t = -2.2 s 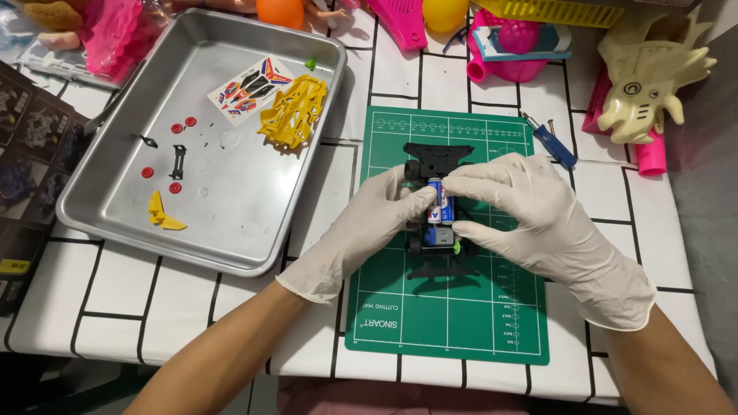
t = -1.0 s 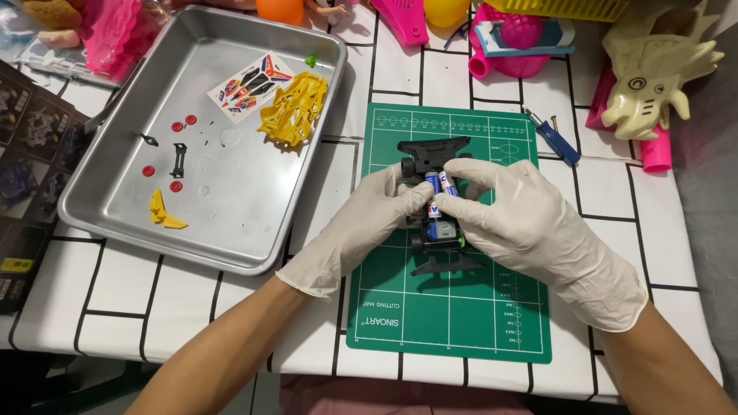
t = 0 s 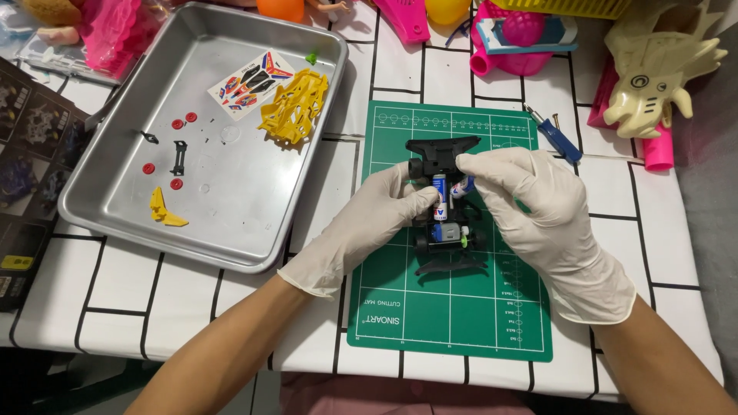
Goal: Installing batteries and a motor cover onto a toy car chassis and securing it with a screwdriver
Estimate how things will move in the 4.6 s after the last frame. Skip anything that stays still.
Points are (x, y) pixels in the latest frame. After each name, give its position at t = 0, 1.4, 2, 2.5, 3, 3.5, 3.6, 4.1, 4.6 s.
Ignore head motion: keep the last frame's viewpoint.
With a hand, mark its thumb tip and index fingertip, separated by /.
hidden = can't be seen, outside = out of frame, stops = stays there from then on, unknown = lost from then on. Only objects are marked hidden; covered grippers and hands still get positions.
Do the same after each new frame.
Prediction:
blue AA battery: (441, 197) (446, 210) (456, 207) (456, 200) (453, 200) (397, 140) (337, 118) (208, 189) (233, 191)
blue AA battery: (462, 188) (472, 201) (469, 213) (468, 207) hidden hidden hidden (267, 175) (276, 188)
left hand: (440, 190)/(452, 167) (444, 205)/(455, 184) (438, 200)/(423, 156) (434, 202)/(399, 158) (452, 219)/(455, 188) (390, 149)/(392, 121) (341, 120)/(339, 103) (255, 169)/(248, 174) (268, 186)/(267, 175)
right hand: (478, 173)/(465, 160) (457, 206)/(448, 186) (466, 204)/(454, 173) (470, 196)/(461, 175) (461, 201)/(454, 180) (480, 180)/(473, 136) (479, 178)/(474, 134) (487, 177)/(482, 161) (494, 172)/(481, 153)

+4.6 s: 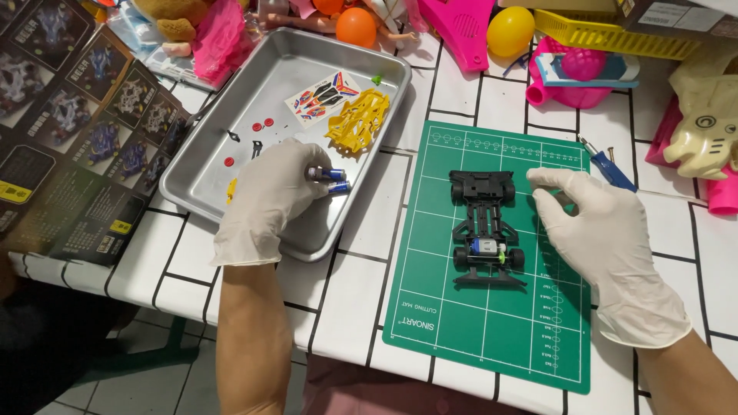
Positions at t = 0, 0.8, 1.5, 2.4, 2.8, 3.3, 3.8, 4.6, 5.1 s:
black toy car chassis: (484, 227) (484, 227) (484, 227) (484, 227) (484, 227) (484, 227) (476, 233) (479, 244) (479, 241)
blue AA battery: (327, 174) (342, 66) stops
yellow car body shell: (359, 121) (364, 120) (521, 153) (499, 208) (502, 210) (503, 214) (518, 212) (492, 225) (492, 219)
left hand: (327, 187)/(327, 177) (332, 141)/(341, 135) (470, 200)/(469, 184) (483, 200)/(494, 186) (483, 196)/(491, 188) (485, 199)/(497, 196) (459, 197)/(463, 157) (456, 212)/(466, 162) (455, 206)/(475, 155)
right hand: (542, 195)/(530, 176) (535, 196)/(526, 174) (542, 191)/(532, 152) (520, 205)/(513, 183) (492, 278)/(504, 156) (507, 275)/(510, 155) (524, 269)/(530, 139) (505, 284)/(495, 168) (505, 284)/(494, 174)

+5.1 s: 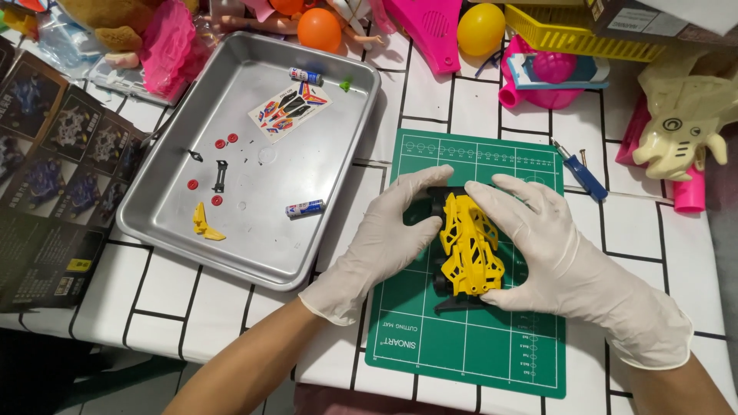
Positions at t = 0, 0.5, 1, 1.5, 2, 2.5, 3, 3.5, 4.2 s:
left hand: (433, 224)/(450, 172) (464, 227)/(459, 186) (463, 222)/(458, 187) (460, 218)/(455, 190) (456, 214)/(453, 191) (451, 208)/(447, 181) (449, 207)/(447, 186) (449, 204)/(446, 191) (461, 209)/(448, 191)
right hand: (485, 298)/(470, 192) (490, 289)/(478, 193) (484, 294)/(468, 200) (482, 294)/(469, 193) (469, 301)/(466, 195) (473, 303)/(471, 186) (473, 295)/(469, 184) (479, 296)/(465, 193) (465, 297)/(462, 191)

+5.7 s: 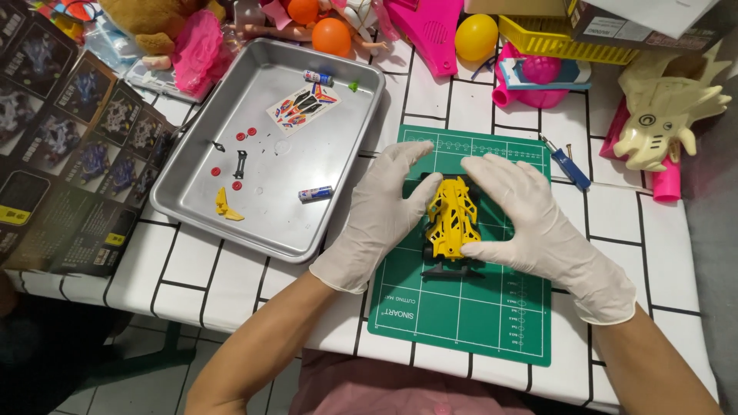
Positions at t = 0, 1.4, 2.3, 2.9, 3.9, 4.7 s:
small black body clip: (218, 146) hidden (468, 207) hidden hidden hidden
left hand: (437, 177)/(429, 145) (213, 139)/(223, 138) (485, 229)/(471, 190) (454, 213)/(449, 161) (458, 216)/(443, 168) (455, 214)/(442, 168)
right hand: (461, 252)/(466, 166) (509, 182)/(510, 164) (472, 211)/(479, 203) (463, 244)/(460, 248) (457, 245)/(455, 257) (460, 247)/(470, 259)

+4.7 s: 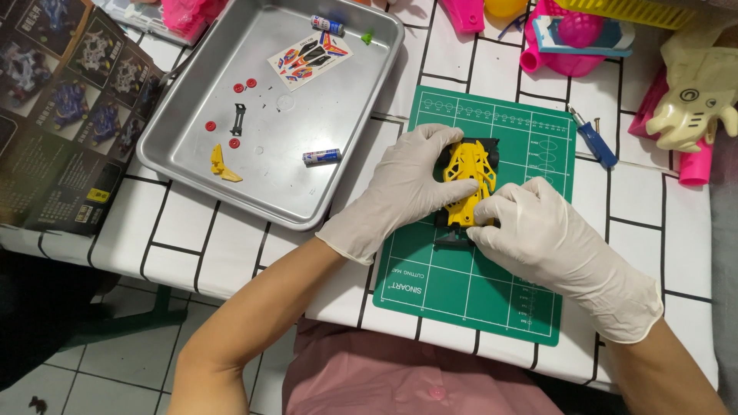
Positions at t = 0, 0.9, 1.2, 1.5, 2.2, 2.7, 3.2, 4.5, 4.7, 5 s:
black toy car chassis: (465, 198) (466, 199) (466, 200) (466, 198) (466, 198) (466, 198) (466, 198) (473, 210) (475, 217) (474, 219)
yellow car body shell: (468, 183) (469, 185) (469, 185) (466, 188) (467, 189) (472, 191) (476, 187) (482, 194) stops
left hand: (473, 186)/(461, 136) (473, 187)/(459, 134) (474, 180)/(458, 130) (456, 143)/(453, 108) (226, 167)/(215, 153) (221, 170)/(218, 152) (222, 156)/(211, 135) (456, 235)/(494, 188) (458, 228)/(494, 184) (461, 221)/(496, 176)
right hand: (476, 221)/(485, 235) (488, 200)/(485, 192) (495, 190)/(488, 183) (501, 186)/(492, 178) (508, 183)/(494, 174) (515, 179)/(494, 169) (479, 231)/(464, 217) (527, 192)/(516, 191) (522, 201)/(513, 194) (528, 188)/(519, 164)

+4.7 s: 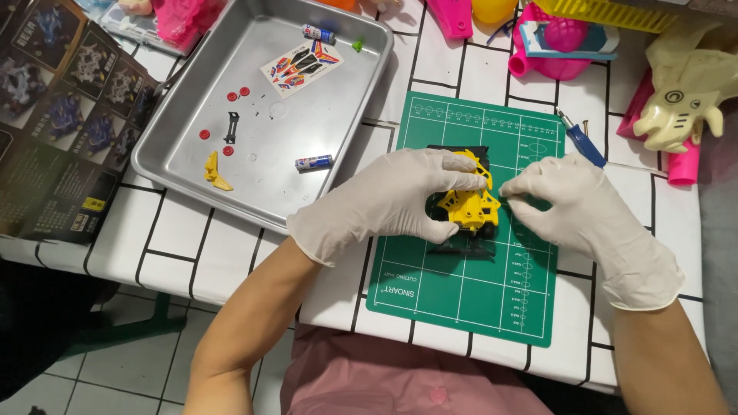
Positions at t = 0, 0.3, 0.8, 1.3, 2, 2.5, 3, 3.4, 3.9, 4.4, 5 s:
black toy car chassis: (465, 219) (464, 220) (459, 211) (459, 211) (459, 211) (459, 211) (458, 203) stops
yellow car body shell: (470, 194) (472, 191) (465, 186) (469, 181) (471, 177) (470, 174) (472, 167) stops
black battery retainer bar: (231, 128) (231, 128) (231, 128) (303, 147) (428, 180) (445, 185) (451, 182) (454, 188) (454, 184) stops
left hand: (448, 230)/(483, 186) (451, 223)/(484, 178) (413, 167)/(411, 114) (230, 113)/(238, 110) (424, 190)/(430, 173) (444, 190)/(447, 177) (444, 187)/(426, 148) (452, 184)/(435, 143) (451, 179)/(438, 146) (449, 180)/(441, 140) (451, 181)/(433, 177)
right hand: (513, 202)/(504, 196) (516, 189)/(506, 166) (487, 225)/(484, 188) (490, 221)/(489, 183) (490, 210)/(493, 174) (491, 206)/(491, 172) (496, 193)/(496, 159) stops

